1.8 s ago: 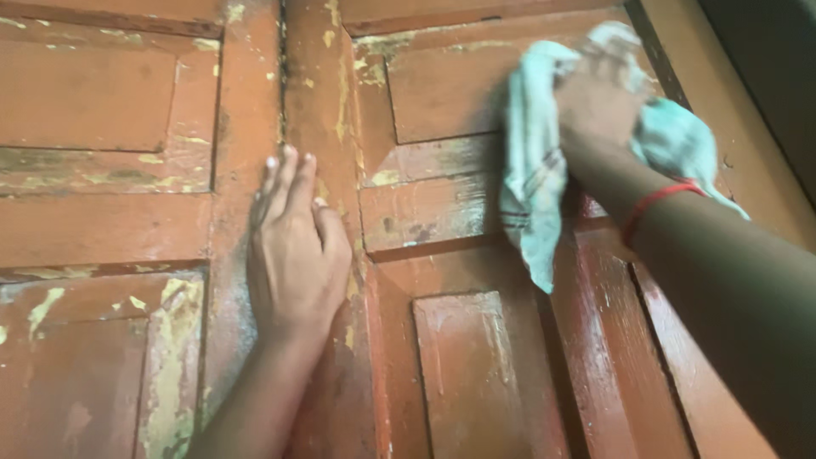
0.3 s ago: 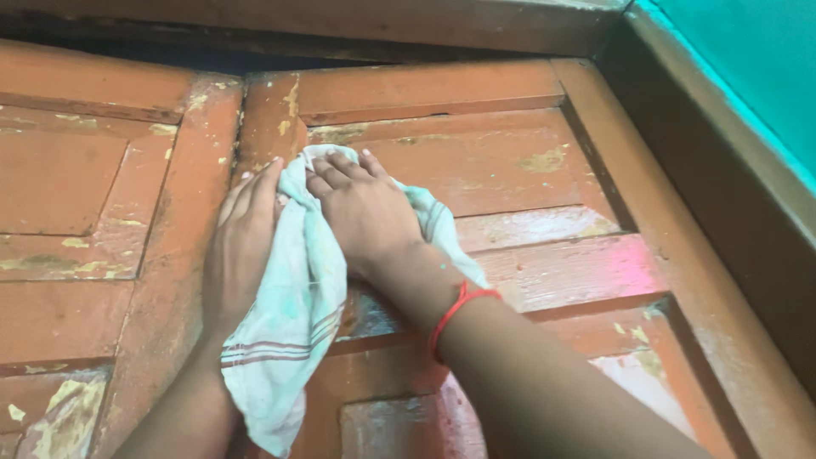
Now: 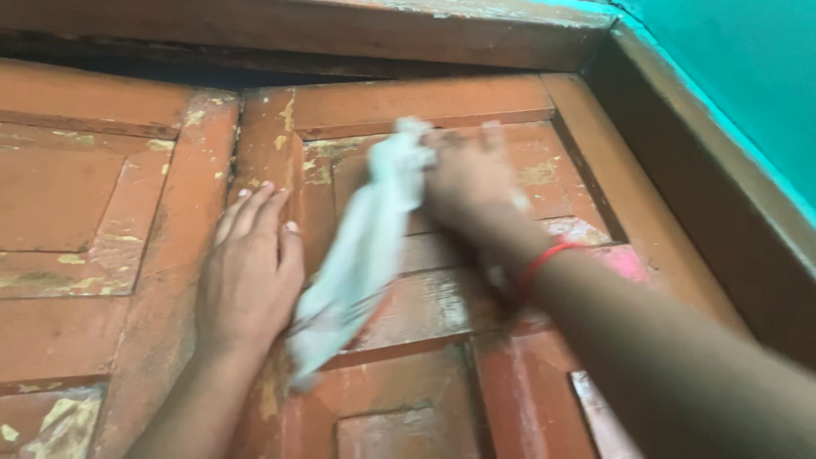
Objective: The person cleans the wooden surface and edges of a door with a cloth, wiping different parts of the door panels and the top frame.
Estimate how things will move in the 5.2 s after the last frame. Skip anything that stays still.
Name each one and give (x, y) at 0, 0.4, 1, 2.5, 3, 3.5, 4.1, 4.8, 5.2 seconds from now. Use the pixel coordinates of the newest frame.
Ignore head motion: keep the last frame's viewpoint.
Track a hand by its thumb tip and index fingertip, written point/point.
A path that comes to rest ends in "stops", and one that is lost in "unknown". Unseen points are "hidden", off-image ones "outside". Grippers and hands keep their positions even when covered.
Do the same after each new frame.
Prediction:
pale green striped cloth: (376, 229) (444, 187) (326, 269) (329, 342) (227, 273) (213, 160) (236, 95) (229, 116) (275, 127)
left hand: (283, 229)/(273, 193) (288, 225)/(275, 192) (274, 234)/(278, 188) (302, 244)/(302, 237) (180, 290)/(163, 237) (143, 195)/(139, 175) (157, 143)/(133, 106) (134, 123)/(121, 64) outside
right hand: (419, 176)/(427, 147) (462, 143)/(469, 124) (377, 209)/(365, 163) (330, 228)/(321, 235) (182, 330)/(197, 233) (180, 185)/(212, 136) (211, 93)/(251, 69) (228, 130)/(244, 107) (286, 145)/(296, 119)

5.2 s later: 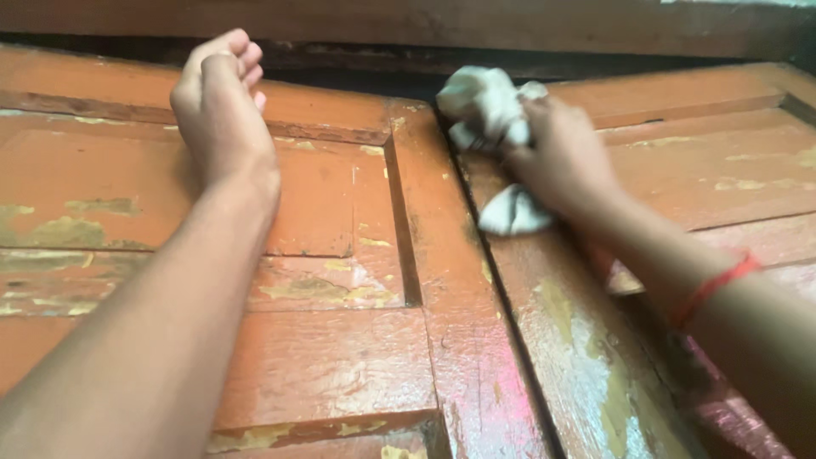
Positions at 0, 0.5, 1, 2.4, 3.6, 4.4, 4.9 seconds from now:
pale green striped cloth: (491, 128) (333, 207) (322, 210) (260, 213) (384, 213) outside outside
left hand: (221, 54)/(241, 27) (178, 66)/(229, 79) (162, 58)/(223, 84) (26, 100)/(155, 87) (258, 210)/(222, 149) outside/(193, 350) outside
right hand: (506, 146)/(514, 118) (337, 249)/(329, 182) (294, 269)/(309, 186) (266, 217)/(265, 203) (429, 237)/(423, 200) outside outside/(326, 430)

